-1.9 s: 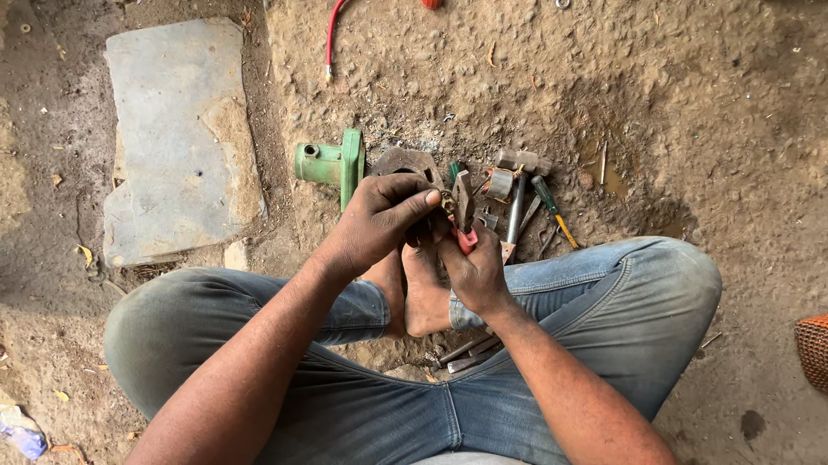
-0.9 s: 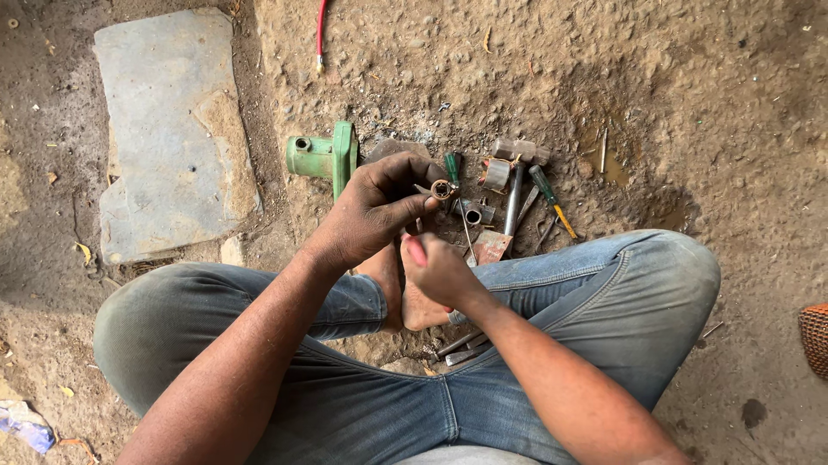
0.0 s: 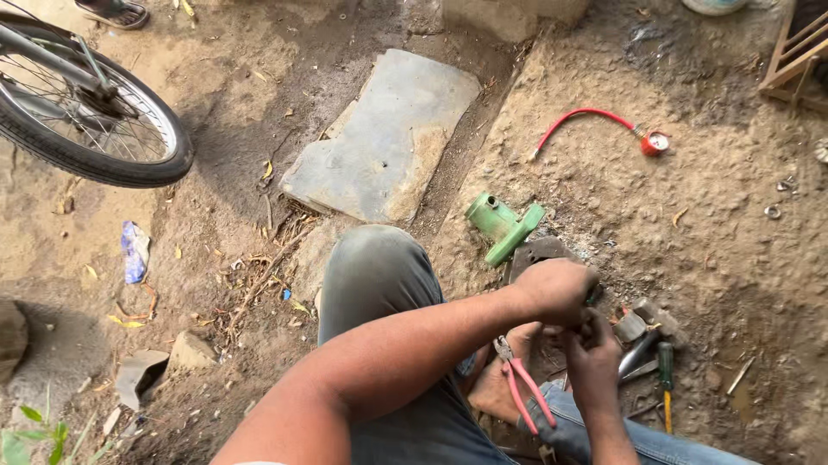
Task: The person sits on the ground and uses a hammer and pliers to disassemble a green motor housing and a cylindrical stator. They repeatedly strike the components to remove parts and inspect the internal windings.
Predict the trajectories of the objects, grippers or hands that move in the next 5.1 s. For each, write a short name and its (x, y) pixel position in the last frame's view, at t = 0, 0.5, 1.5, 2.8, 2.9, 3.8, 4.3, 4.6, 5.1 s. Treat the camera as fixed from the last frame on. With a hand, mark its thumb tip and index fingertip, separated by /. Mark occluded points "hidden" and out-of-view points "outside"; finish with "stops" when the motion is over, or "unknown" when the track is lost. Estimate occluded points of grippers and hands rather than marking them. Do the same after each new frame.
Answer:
green motor housing: (505, 226) (505, 226) (505, 226) (498, 198) (506, 198) (588, 202) (597, 218) (636, 244) (651, 262)
left hand: (584, 324)/(584, 298) (584, 323)/(570, 308) (518, 241)/(515, 238) (521, 211)/(529, 204) (517, 219)/(535, 209) (573, 188)/(587, 178) (594, 192)/(597, 179) (613, 203)/(618, 190) (624, 214)/(625, 198)
right hand: (562, 327)/(573, 305) (575, 324)/(585, 310) (537, 345)/(542, 337) (463, 276)/(480, 261) (470, 282)/(481, 270) (592, 346)/(594, 339) (733, 342)/(747, 338) (690, 325)/(666, 305) (676, 346)/(690, 303)

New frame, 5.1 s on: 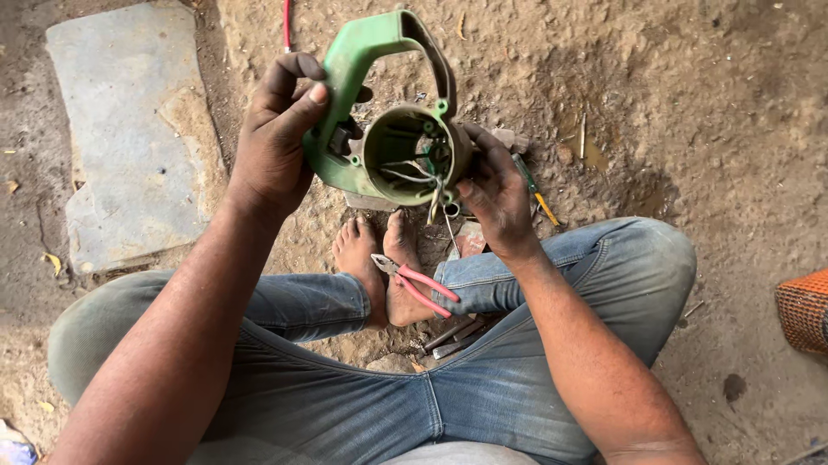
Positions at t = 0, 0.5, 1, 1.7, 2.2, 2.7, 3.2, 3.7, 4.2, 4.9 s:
green motor housing: (391, 123) (402, 125) (404, 116) (428, 134) (414, 116) (424, 121) (441, 122) (430, 116) (437, 119) (352, 135)
left hand: (323, 93)/(314, 73) (302, 94)/(327, 68) (307, 92)/(334, 67) (334, 91)/(356, 66) (326, 120)/(354, 52) (344, 127)/(362, 55) (351, 132)/(368, 59) (344, 125)/(365, 66) (357, 109)/(366, 65) (362, 157)/(345, 124)
right hand: (463, 188)/(467, 129) (468, 183)/(469, 125) (449, 201)/(454, 139) (437, 201)/(448, 156) (424, 195)/(475, 126) (434, 180)/(482, 123) (435, 189)/(470, 136) (436, 199)/(475, 145) (431, 204)/(453, 161) (409, 271)/(416, 243)

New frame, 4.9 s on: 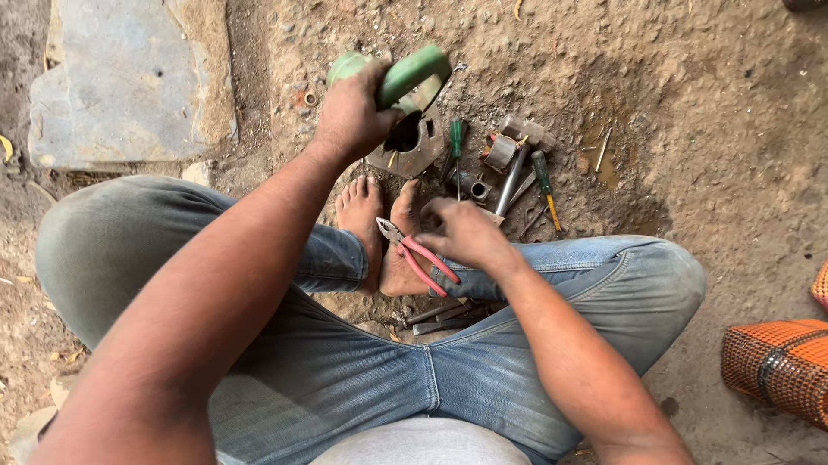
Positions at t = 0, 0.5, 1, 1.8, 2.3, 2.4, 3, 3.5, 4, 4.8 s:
green motor housing: (395, 88) (398, 114) (400, 102) (403, 100) (404, 95) (404, 98) (421, 104) (402, 88) (412, 102) (454, 136)
hammer with hollow pipe handle: (477, 189) (477, 189) (490, 198) (515, 215) (736, 105) (797, 108) (811, 204) (465, 182) (439, 228) (439, 228)
left hand: (399, 114)/(390, 73) (417, 162)/(407, 135) (409, 142)/(407, 114) (404, 135)/(406, 120) (406, 133)/(406, 113) (409, 135)/(406, 114) (425, 141)/(411, 121) (409, 97)/(414, 91) (433, 107)/(411, 98) (437, 110)/(418, 83)
right hand: (418, 242)/(429, 216) (419, 267)/(422, 247) (438, 194)/(447, 183) (514, 225)/(506, 233) (651, 209)/(604, 210) (688, 199)/(637, 195) (701, 210)/(653, 212) (462, 187)/(458, 197) (413, 235)/(416, 222) (462, 177)/(475, 128)

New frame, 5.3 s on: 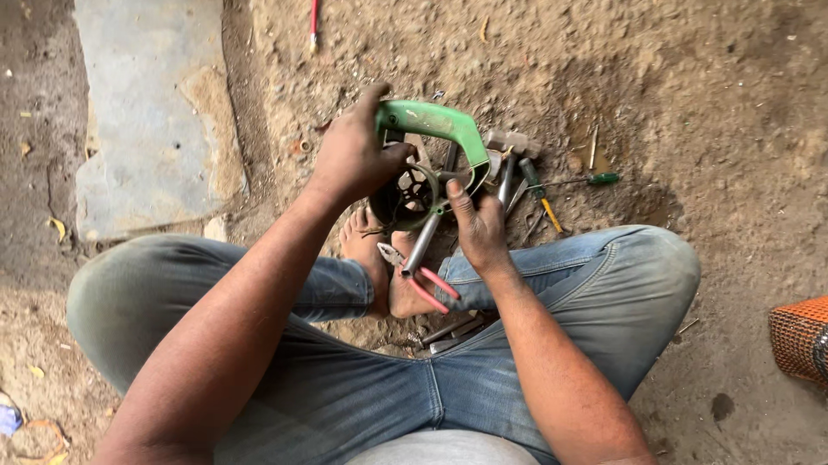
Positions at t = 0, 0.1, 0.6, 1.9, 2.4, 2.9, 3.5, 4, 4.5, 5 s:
red-handled pliers: (417, 275) (417, 275) (417, 275) (449, 249) (430, 212) (443, 226) (420, 219) (431, 227) (432, 210) (433, 220)
green motor housing: (424, 161) (427, 165) (439, 178) hidden (382, 93) (456, 131) (430, 138) (418, 129) (429, 119) (449, 134)
left hand: (405, 142)/(385, 86) (405, 150)/(389, 97) (416, 170)/(388, 137) unknown
right hand: (455, 185)/(444, 187) (460, 183)/(448, 190) (485, 176)/(462, 176) (459, 283)/(455, 259) (445, 258)/(425, 219) (439, 249)/(423, 224) (424, 248)/(431, 233) (426, 251)/(410, 242) (428, 254)/(415, 220) (425, 261)/(415, 241)

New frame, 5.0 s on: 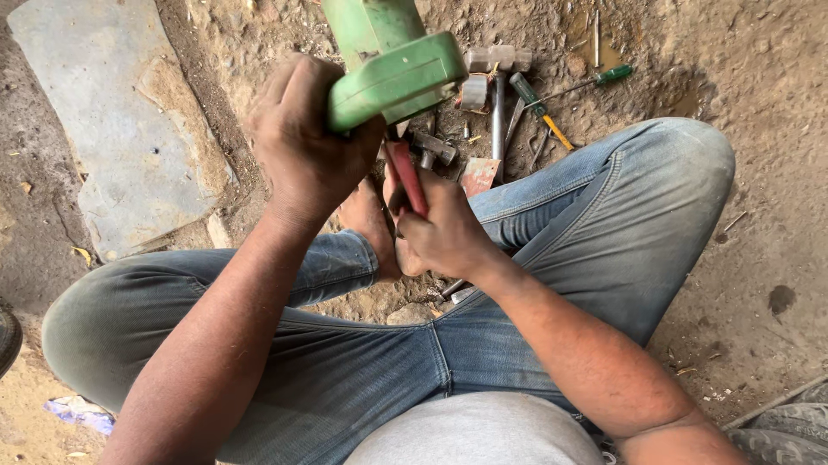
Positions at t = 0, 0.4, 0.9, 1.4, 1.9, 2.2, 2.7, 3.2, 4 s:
red-handled pliers: (404, 168) (415, 191) (404, 175) (406, 182) (429, 172) (416, 165) (424, 155) (417, 181) (452, 169)
green motor housing: (391, 62) (353, 53) (358, 49) (388, 68) (382, 54) (365, 43) (389, 30) (397, 57) (353, 54)
left hand: (354, 92)/(334, 85) (291, 45)/(252, 17) (314, 55)/(294, 22) (342, 76)/(320, 55) (338, 51)/(297, 8) (335, 42)/(304, 4) (388, 101)/(349, 57) (360, 102)/(321, 55) (313, 36)/(277, 0)
right hand: (406, 215)/(391, 195) (446, 252)/(416, 244) (420, 232)/(385, 193) (411, 245)/(392, 209) (463, 244)/(426, 190) (429, 224)/(394, 167) (415, 187)/(409, 142) (398, 204)/(403, 193) (431, 169)/(424, 181)

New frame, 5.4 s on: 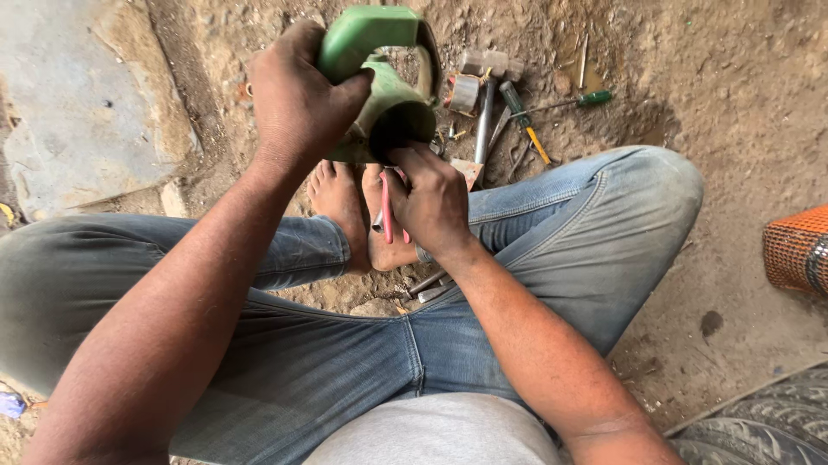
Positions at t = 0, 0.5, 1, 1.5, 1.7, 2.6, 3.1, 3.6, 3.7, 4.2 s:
red-handled pliers: (391, 207) (390, 202) (390, 190) stops
green motor housing: (386, 84) (411, 95) (342, 43) (375, 58) (408, 73) (409, 56) (405, 67) (408, 64) (404, 61) (420, 90)
left hand: (357, 68)/(334, 51) (392, 100)/(365, 74) (314, 27)/(285, 5) (322, 7)/outside (346, 30)/(336, 20) (345, 42)/(340, 32) (322, 14)/(367, 64) (332, 10)/(347, 85) (319, 3)/(345, 78) (344, 11)/(367, 65)
right hand: (386, 171)/(392, 152) (378, 195)/(391, 163) (430, 161)/(432, 124) (473, 131)/(485, 75) (539, 111)/(492, 74) (500, 114)/(488, 89) (478, 141)/(473, 96) (494, 132)/(498, 106) (500, 120)/(515, 89) (418, 176)/(464, 89)

